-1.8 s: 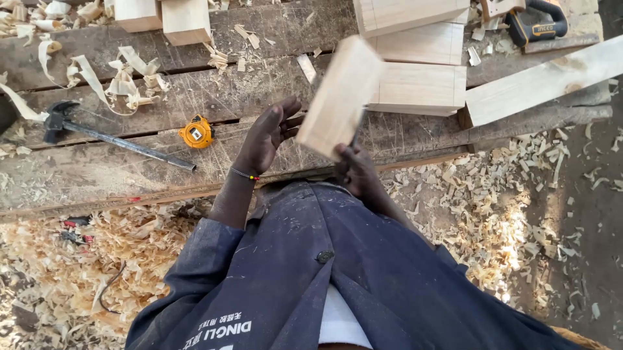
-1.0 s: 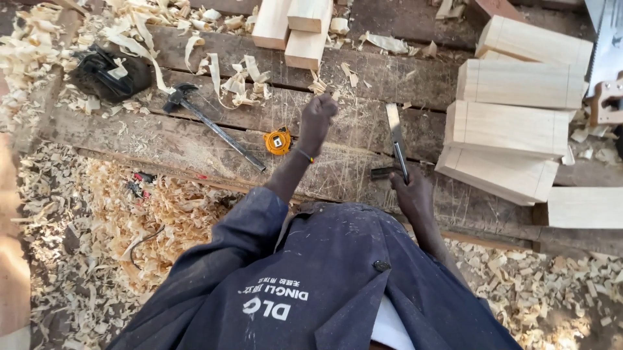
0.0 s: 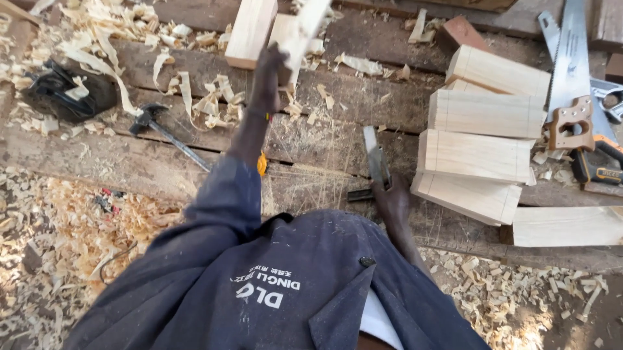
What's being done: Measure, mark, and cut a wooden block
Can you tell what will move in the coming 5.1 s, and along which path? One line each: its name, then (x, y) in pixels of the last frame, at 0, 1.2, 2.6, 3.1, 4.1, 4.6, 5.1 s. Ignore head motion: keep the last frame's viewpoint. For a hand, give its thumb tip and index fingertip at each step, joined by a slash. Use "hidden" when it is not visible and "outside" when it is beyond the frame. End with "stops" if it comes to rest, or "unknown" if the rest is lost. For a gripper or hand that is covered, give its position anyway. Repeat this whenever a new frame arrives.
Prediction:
pale wooden block with a knot: (303, 34) (318, 187) (311, 190) (312, 186) stops
metal try square with black handle: (375, 163) (386, 183) (306, 174) (307, 172) stops
slim silver pen: (384, 170) (401, 185) (383, 192) (382, 193) (391, 176) (388, 179) (383, 182)
left hand: (289, 56)/(286, 50) (297, 206)/(304, 172) (291, 158)/(283, 156) stops
right hand: (375, 181)/(382, 185) (389, 198)/(388, 197) (368, 180)/(365, 171) (366, 184)/(365, 171) (370, 170)/(369, 163) (370, 173)/(368, 166) (362, 180)/(360, 177)

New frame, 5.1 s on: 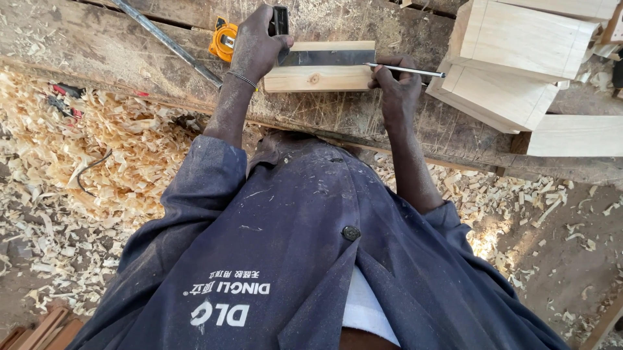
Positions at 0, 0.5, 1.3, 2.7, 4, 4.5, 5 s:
slim silver pen: (406, 70) (404, 71) (403, 69) (404, 69) (404, 69) (404, 68) (418, 76)
left hand: (292, 37)/(273, 30) (292, 36)/(282, 14) (294, 36)/(282, 18) (294, 37)/(278, 27) (293, 36)/(282, 10) (293, 35)/(282, 9) (290, 39)/(280, 37)
right hand: (379, 67)/(378, 63) (376, 70)/(375, 65) (377, 70)/(374, 65) (377, 69)/(373, 65) (378, 69)/(376, 65) (379, 69)/(376, 66) (392, 69)/(388, 67)

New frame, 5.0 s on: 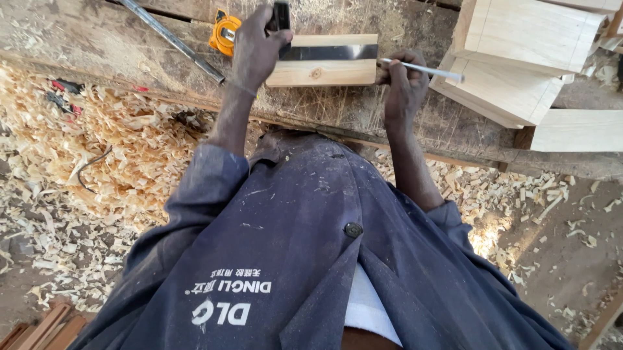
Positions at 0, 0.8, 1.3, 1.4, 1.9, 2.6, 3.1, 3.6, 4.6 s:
metal try square with black handle: (313, 52) (311, 29) (311, 8) stops
slim silver pen: (421, 69) (415, 81) (413, 101) (413, 99) (342, 69) (340, 84) (358, 67) (381, 25) (386, 25)
orange tape measure: (226, 34) (226, 34) (234, 29) (234, 31) (309, 116) (314, 116) (288, 97) (246, 78) (248, 80)
left hand: (290, 31)/(281, 29) (278, 19)/(275, 9) (245, 39)/(228, 7) (245, 41)/(224, 9) (316, 93)/(324, 77) (332, 127)/(327, 88) (303, 111)/(302, 93) (262, 59)/(266, 65) (268, 65)/(263, 67)
right hand: (394, 62)/(391, 59) (403, 62)/(396, 49) (404, 71)/(400, 55) (398, 67)/(385, 55) (318, 96)/(321, 89) (322, 116)/(324, 101) (352, 100)/(346, 93) (374, 50)/(369, 53) (377, 48)/(370, 52)

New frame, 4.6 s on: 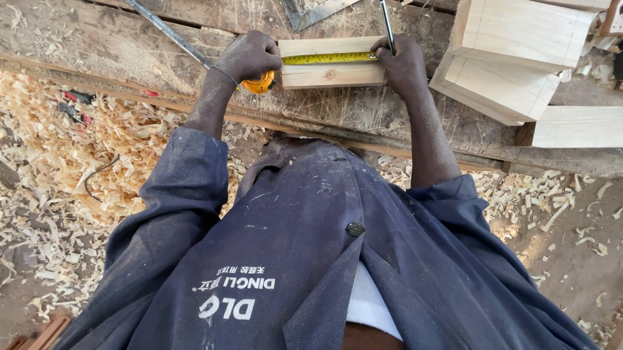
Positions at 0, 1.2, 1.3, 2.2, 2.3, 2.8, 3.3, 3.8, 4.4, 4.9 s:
metal try square with black handle: (318, 13) (318, 13) (318, 13) (318, 13) (318, 13) (318, 13) (318, 13) (318, 13) (318, 13) (334, 18)
slim silver pen: (388, 27) (390, 28) (390, 28) (339, 57) (337, 58) (328, 65) (328, 64) (326, 65) (344, 71) (369, 85)
orange tape measure: (257, 81) (258, 80) (257, 81) (258, 82) (259, 81) (260, 82) (259, 82) (258, 83) (254, 50) (251, 42)
left hand: (276, 68)/(271, 69) (277, 68)/(273, 69) (278, 68)/(274, 69) (279, 68)/(273, 69) (279, 68)/(275, 69) (278, 69)/(276, 70) (278, 69)/(276, 71) (278, 70)/(274, 70) (260, 25)/(258, 23) outside
right hand: (380, 49)/(373, 53) (379, 51)/(373, 51) (379, 50)/(373, 51) (319, 54)/(312, 54) (317, 56)/(309, 58) (311, 62)/(304, 61) (311, 61)/(303, 61) (311, 62)/(302, 63) (325, 69)/(316, 76) (353, 89)/(341, 88)

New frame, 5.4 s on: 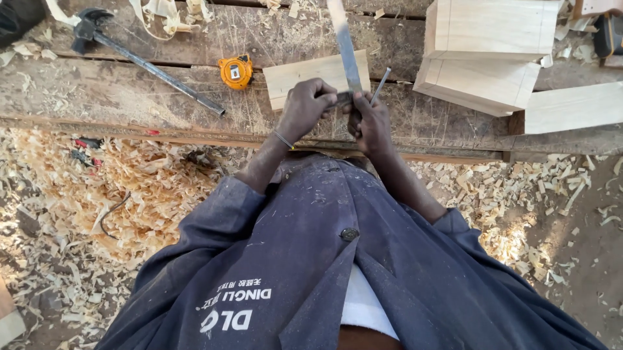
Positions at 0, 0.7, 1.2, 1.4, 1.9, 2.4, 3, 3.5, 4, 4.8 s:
metal try square with black handle: (349, 60) (351, 66) (351, 65) (351, 64) (352, 64) (350, 65) (349, 63) (349, 62) (350, 63) (364, 62)
slim silver pen: (380, 87) (373, 93) (373, 93) (373, 93) (374, 93) (398, 78) (389, 51) (383, 50) (388, 96) (382, 90)
left hand: (336, 96)/(335, 94) (339, 117)/(356, 74) (338, 114)/(355, 73) (338, 113)/(354, 73) (339, 111)/(355, 73) (337, 112)/(353, 73) (342, 114)/(353, 71) (339, 111)/(351, 60) (338, 109)/(354, 76) (332, 74)/(341, 69)
right hand: (359, 93)/(353, 99) (355, 95)/(349, 102) (355, 96)/(350, 104) (355, 97)/(349, 102) (355, 96)/(351, 104) (392, 68)/(377, 74) (378, 43)/(370, 48) (371, 40)/(365, 45) (377, 94)/(365, 110) (370, 98)/(361, 94)

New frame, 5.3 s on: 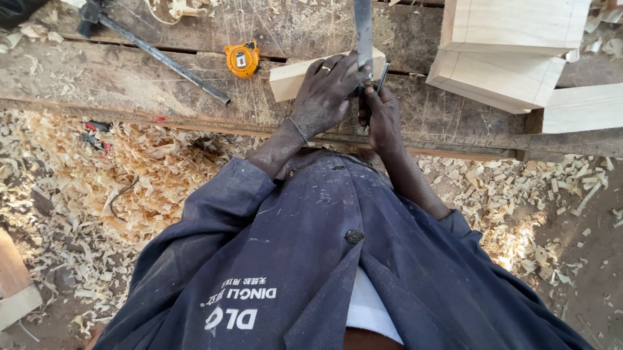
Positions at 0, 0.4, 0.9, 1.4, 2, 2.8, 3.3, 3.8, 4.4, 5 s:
pale wooden block with a knot: (327, 75) (328, 77) (328, 77) (327, 75) (325, 68) (324, 62) (325, 71) (327, 89) (319, 67) (319, 67)
metal try square with black handle: (364, 51) (365, 51) (365, 52) (365, 50) (362, 46) (360, 38) (367, 46) (381, 65) (357, 45) (353, 42)
slim silver pen: (381, 82) (380, 85) (381, 84) (390, 81) (397, 84) (400, 84) (387, 97) (392, 119) (381, 94) (380, 79)
left hand: (338, 85)/(368, 64) (340, 93)/(368, 71) (340, 99)/(368, 71) (343, 96)/(369, 65) (343, 82)/(365, 55) (343, 79)/(363, 48) (369, 92)/(364, 45) (337, 92)/(343, 58) (356, 85)/(352, 32) (347, 85)/(360, 57)
right hand: (369, 88)/(362, 93) (368, 90)/(363, 95) (369, 90)/(363, 92) (380, 87)/(372, 95) (390, 73)/(386, 74) (394, 76)/(389, 79) (378, 77)/(364, 77) (388, 104)/(376, 101) (369, 79)/(359, 90) (363, 71)/(352, 79)

